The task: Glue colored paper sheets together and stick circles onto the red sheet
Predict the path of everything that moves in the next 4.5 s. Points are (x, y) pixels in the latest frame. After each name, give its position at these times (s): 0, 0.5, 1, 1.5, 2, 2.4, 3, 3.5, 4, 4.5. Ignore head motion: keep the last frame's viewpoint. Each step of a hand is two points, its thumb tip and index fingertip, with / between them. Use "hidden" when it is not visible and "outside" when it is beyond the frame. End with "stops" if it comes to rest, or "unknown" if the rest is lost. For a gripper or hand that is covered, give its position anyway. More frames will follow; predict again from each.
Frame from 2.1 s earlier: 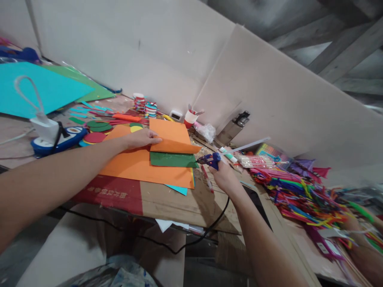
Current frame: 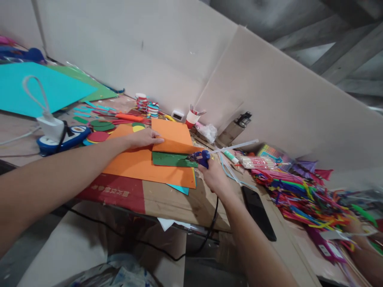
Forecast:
blue hot glue gun: (204, 161) (200, 160) (196, 160) (176, 158) (171, 156) (168, 151) (189, 162) (183, 161) (213, 166) hidden

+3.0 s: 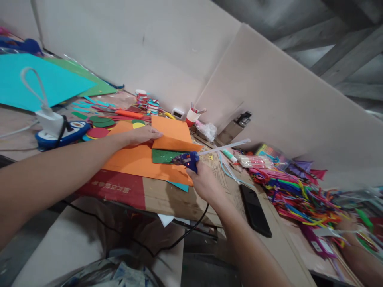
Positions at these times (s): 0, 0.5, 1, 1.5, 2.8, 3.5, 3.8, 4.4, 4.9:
blue hot glue gun: (189, 160) (183, 159) (213, 164) hidden (208, 160) (189, 152) (188, 155) (179, 149) (180, 156)
right hand: (188, 168)/(188, 167) (184, 168)/(183, 166) (210, 169)/(210, 166) unknown

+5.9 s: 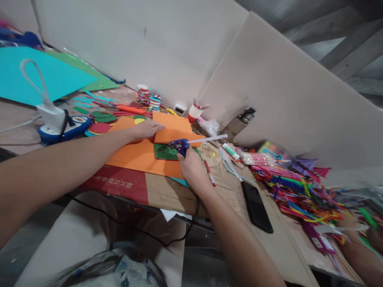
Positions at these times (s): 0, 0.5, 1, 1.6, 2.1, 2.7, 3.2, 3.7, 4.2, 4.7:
blue hot glue gun: (181, 146) (175, 146) (169, 145) (188, 149) (208, 150) (212, 154) (217, 156) (222, 157) (225, 164) (225, 164)
small orange paper sheet: (174, 128) (174, 127) (174, 128) (175, 129) (175, 130) (176, 131) (177, 132) (177, 138) stops
left hand: (165, 127)/(162, 135) (165, 128)/(162, 135) (165, 127)/(158, 134) (166, 130)/(163, 137) (166, 131)/(163, 137) (166, 132)/(164, 138) (167, 141)/(154, 142) (171, 151)/(173, 144) (174, 159)/(176, 144) (173, 152)/(173, 138)
right hand: (178, 154)/(180, 148) (174, 154)/(175, 148) (169, 153)/(170, 148) (186, 156)/(186, 152) (204, 155)/(205, 154) (207, 160)/(208, 160) unknown

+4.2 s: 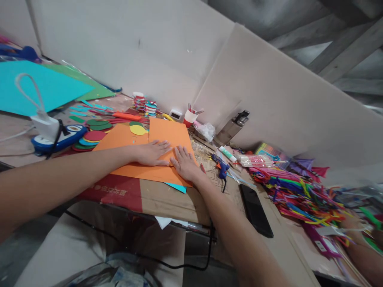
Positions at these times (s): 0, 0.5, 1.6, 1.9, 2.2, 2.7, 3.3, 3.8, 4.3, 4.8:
small orange paper sheet: (171, 140) (170, 142) (174, 144) (178, 145) (177, 145) (177, 146) (177, 146) (178, 146) (178, 142) (176, 140)
left hand: (169, 164)/(171, 148) (168, 157)/(169, 143) (156, 140)/(155, 136) unknown
right hand: (171, 158)/(176, 149) (176, 158)/(186, 149) (171, 160)/(180, 147) (155, 175)/(153, 160) (160, 170)/(156, 159) (160, 166)/(158, 160) (159, 164)/(158, 160) (160, 163)/(158, 161) (170, 158)/(166, 156) (182, 156)/(177, 150)

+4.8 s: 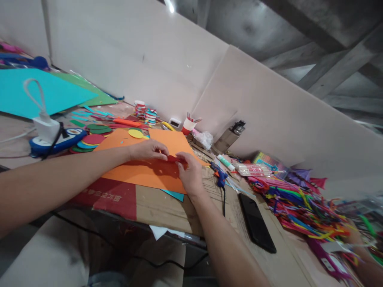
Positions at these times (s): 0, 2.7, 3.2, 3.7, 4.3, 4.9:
blue hot glue gun: (220, 175) (220, 176) (223, 164) (207, 167) (194, 172) (193, 174)
left hand: (166, 158)/(167, 159) (169, 168)/(166, 170) stops
right hand: (180, 163)/(175, 155) (223, 177)/(225, 173) (220, 174)/(223, 168) (206, 179)/(203, 173) (194, 181)/(189, 172) (192, 182)/(190, 178)

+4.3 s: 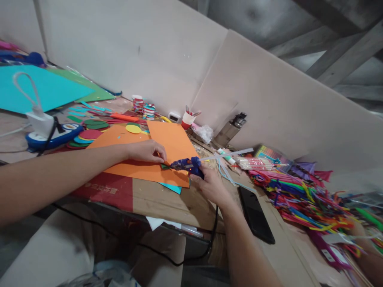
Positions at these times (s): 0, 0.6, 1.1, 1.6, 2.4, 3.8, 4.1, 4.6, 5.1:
blue hot glue gun: (191, 165) (189, 167) (181, 166) (187, 167) (185, 169) hidden (212, 157) (216, 167) (216, 167)
left hand: (163, 162)/(163, 164) (164, 162)/(164, 165) (163, 161)/(163, 165) (163, 163)/(164, 165) (164, 163)/(164, 165) (165, 168)/(162, 162) (165, 170)/(162, 161) (165, 151)/(161, 157) (164, 152)/(160, 156)
right hand: (191, 174)/(186, 165) (190, 175)/(187, 171) (182, 174)/(180, 170) (187, 175)/(185, 171) (186, 177)/(185, 175) unknown

